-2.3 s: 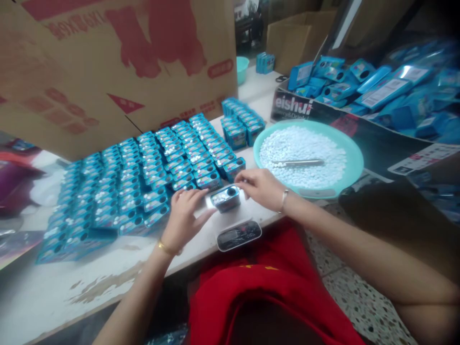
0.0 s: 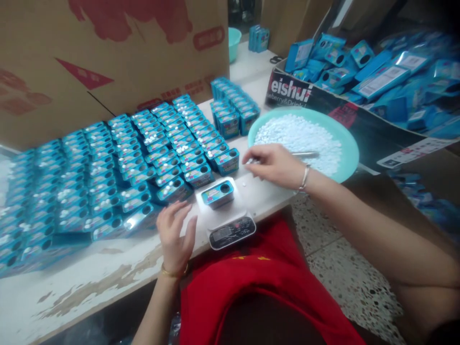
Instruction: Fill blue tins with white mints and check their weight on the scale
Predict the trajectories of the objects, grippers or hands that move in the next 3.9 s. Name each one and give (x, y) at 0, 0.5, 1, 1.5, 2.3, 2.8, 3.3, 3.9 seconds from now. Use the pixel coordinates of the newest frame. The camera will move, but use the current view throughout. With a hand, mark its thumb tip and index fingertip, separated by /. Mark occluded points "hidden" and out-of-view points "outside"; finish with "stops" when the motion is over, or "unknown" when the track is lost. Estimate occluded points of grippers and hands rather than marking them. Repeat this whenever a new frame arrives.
left hand: (194, 219)/(194, 208) (196, 235)/(198, 227) (185, 239)/(185, 233) (188, 237)/(187, 232) stops
right hand: (249, 166)/(243, 167) (222, 186)/(217, 186) (247, 187)/(243, 186) (243, 185)/(239, 185) (280, 171)/(280, 170) (235, 182)/(230, 184) (277, 161)/(273, 160) (265, 169)/(270, 173)

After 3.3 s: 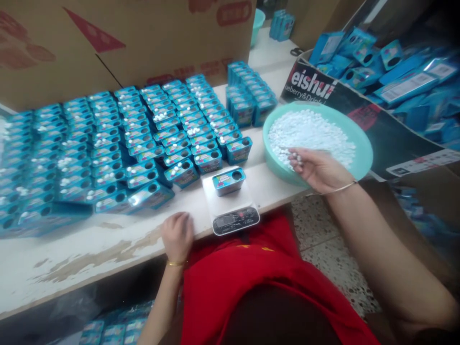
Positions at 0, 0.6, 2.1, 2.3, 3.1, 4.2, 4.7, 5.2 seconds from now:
blue mint tin: (229, 181) (229, 181) (228, 75) (235, 69) hidden hidden hidden hidden
blue mint tin: (239, 149) (239, 149) (239, 149) (239, 149) (251, 136) (223, 182) stops
left hand: (191, 220)/(189, 215) (190, 219)/(189, 214) (232, 71)/(229, 72) (236, 66)/(233, 67) (250, 144)/(245, 146) (191, 202)/(191, 202) (196, 199)/(196, 200) (193, 205)/(194, 206)
right hand: (294, 152)/(289, 151) (283, 157)/(286, 163) unknown

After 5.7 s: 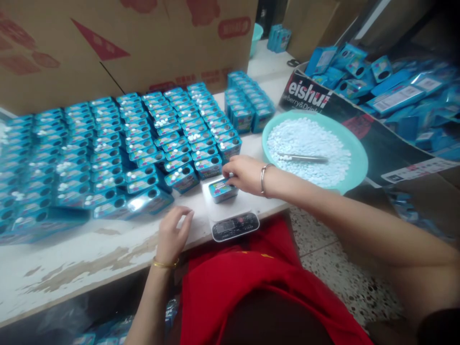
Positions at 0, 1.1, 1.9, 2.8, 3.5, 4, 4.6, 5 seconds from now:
blue mint tin: (223, 190) (223, 190) (223, 190) (223, 190) (218, 62) (229, 74) hidden hidden
blue mint tin: (230, 148) (230, 148) (230, 148) (230, 148) (230, 148) (230, 148) (235, 149) (234, 171)
left hand: (192, 214)/(193, 216) (194, 215)/(194, 217) (195, 213)/(196, 215) (223, 201)/(215, 178) (219, 61)/(217, 52) (232, 83)/(231, 81) (236, 142)/(238, 142) (237, 169)/(236, 170)
right hand: (228, 181)/(227, 181) (222, 177)/(221, 173) (288, 171)/(287, 161) (240, 167)/(234, 163) (301, 172)/(296, 163) (300, 170)/(293, 165) (284, 175)/(285, 168) (290, 174)/(285, 172)

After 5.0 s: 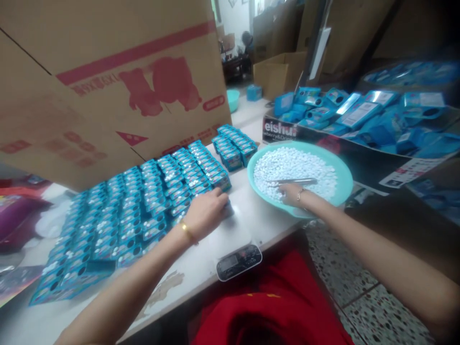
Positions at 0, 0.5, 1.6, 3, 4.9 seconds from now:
blue mint tin: (226, 208) (223, 223) (223, 223) (225, 221) (203, 131)
handful of white mints: hidden (297, 183) hidden (259, 241) (277, 238)
left hand: (223, 207)/(223, 208) (207, 230)/(206, 222) (197, 266)/(196, 259) (213, 230)/(217, 231) (201, 135)/(198, 124)
right hand: (285, 200)/(280, 198) (290, 179)/(292, 178) (227, 219)/(224, 221) (246, 228)/(246, 235) (269, 225)/(264, 232)

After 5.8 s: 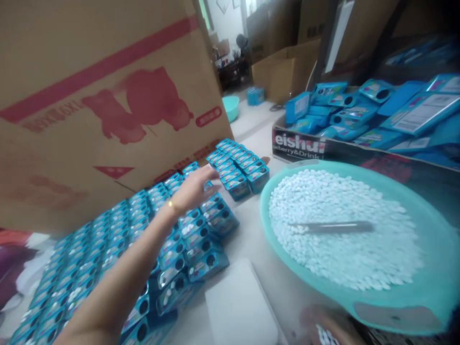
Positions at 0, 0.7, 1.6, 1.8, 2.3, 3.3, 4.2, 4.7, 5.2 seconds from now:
blue mint tin: (224, 221) (244, 300) (235, 319) (235, 319) (235, 319) (235, 319) (236, 329) (238, 341) (195, 172)
handful of white mints: hidden outside outside hidden hidden hidden (290, 334) (302, 343) (308, 332)
left hand: (220, 183)/(219, 177) (247, 316)/(238, 307) outside outside outside outside outside/(226, 334) (239, 339)/(241, 308) (198, 181)/(193, 165)

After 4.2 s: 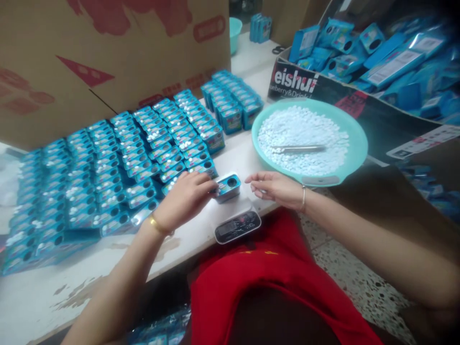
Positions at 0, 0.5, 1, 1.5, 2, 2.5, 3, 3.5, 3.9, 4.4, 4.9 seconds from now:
blue mint tin: (226, 188) (230, 187) (204, 60) (200, 71) (211, 67) hidden hidden hidden hidden hidden hidden
blue mint tin: (213, 138) (213, 138) (213, 138) (213, 138) (213, 138) (224, 136) (225, 185) stops
handful of white mints: (259, 191) (265, 196) (269, 194) (271, 196) (273, 197) (274, 198) hidden hidden hidden hidden hidden
left hand: (217, 193)/(219, 191) (231, 183)/(232, 176) (204, 75)/(201, 55) (200, 77)/(199, 76) (219, 113)/(215, 112) (227, 140)/(219, 144) (229, 187)/(225, 176) (194, 223)/(192, 225) (195, 219)/(194, 217) (198, 217)/(199, 217) (201, 200)/(199, 188)
right hand: (251, 186)/(247, 183) (256, 186)/(254, 188) (260, 181)/(260, 191) unknown

